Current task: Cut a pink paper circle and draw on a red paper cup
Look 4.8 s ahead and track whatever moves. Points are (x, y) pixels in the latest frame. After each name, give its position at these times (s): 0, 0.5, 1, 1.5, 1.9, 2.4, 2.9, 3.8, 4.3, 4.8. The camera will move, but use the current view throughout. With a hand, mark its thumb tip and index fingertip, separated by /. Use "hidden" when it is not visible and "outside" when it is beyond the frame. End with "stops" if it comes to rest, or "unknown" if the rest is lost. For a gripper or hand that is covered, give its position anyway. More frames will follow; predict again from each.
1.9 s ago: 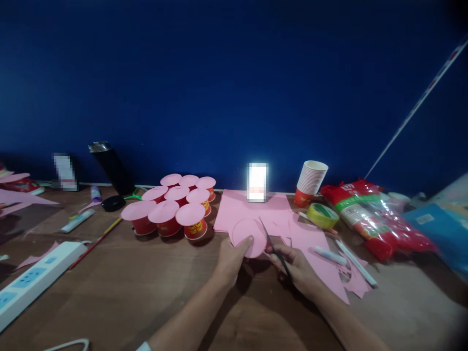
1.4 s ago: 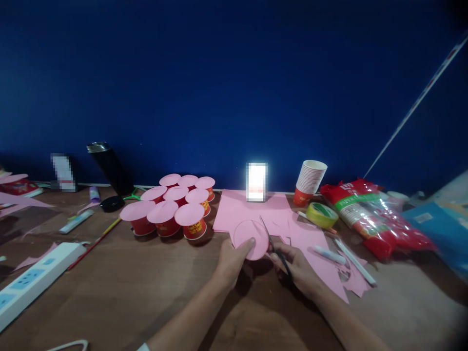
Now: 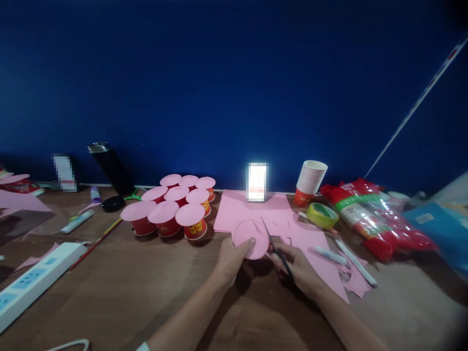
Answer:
pink paper circle: (251, 239) (250, 238) (249, 237) (252, 239) (250, 239) (250, 237) (252, 240) (250, 237) (246, 231) (246, 229)
black-handled scissors: (275, 249) (275, 250) (274, 250) (275, 249) (275, 250) (274, 250) (276, 250) (275, 250) (280, 243) (283, 242)
left hand: (256, 239)/(254, 237) (255, 238)/(253, 237) (253, 236)/(251, 236) (256, 239)/(254, 237) (255, 237)/(252, 236) (255, 236)/(252, 237) (257, 239)/(254, 238) (253, 236)/(251, 240) (252, 235)/(249, 233) (250, 234)/(244, 233)
right hand: (270, 254)/(264, 252) (270, 254)/(265, 252) (269, 254)/(265, 252) (271, 254)/(265, 252) (270, 254)/(265, 251) (270, 254)/(266, 252) (271, 254)/(266, 252) (271, 253)/(266, 253) (274, 247)/(277, 241) (274, 244)/(285, 248)

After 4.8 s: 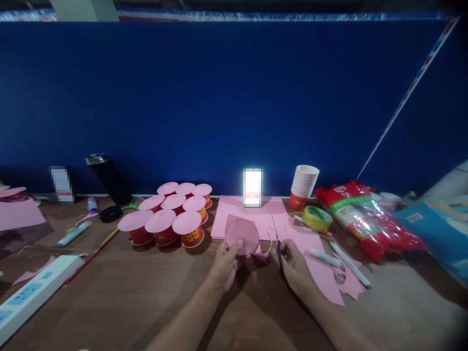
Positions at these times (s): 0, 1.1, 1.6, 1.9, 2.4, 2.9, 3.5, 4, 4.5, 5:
black-handled scissors: (279, 247) (275, 243) (272, 244) (274, 245) (291, 244) (296, 242) (265, 253) stops
left hand: (245, 240)/(240, 239) (245, 237)/(240, 238) (245, 237)/(243, 237) (247, 236)/(245, 233) (245, 235)/(243, 235) (247, 236)/(243, 235) (249, 238)/(248, 237) stops
right hand: (270, 249)/(281, 252) (272, 245)/(277, 252) (269, 250)/(274, 246) (265, 254)/(267, 240) (283, 243)/(282, 237) (288, 239)/(287, 233) (259, 264)/(255, 247) stops

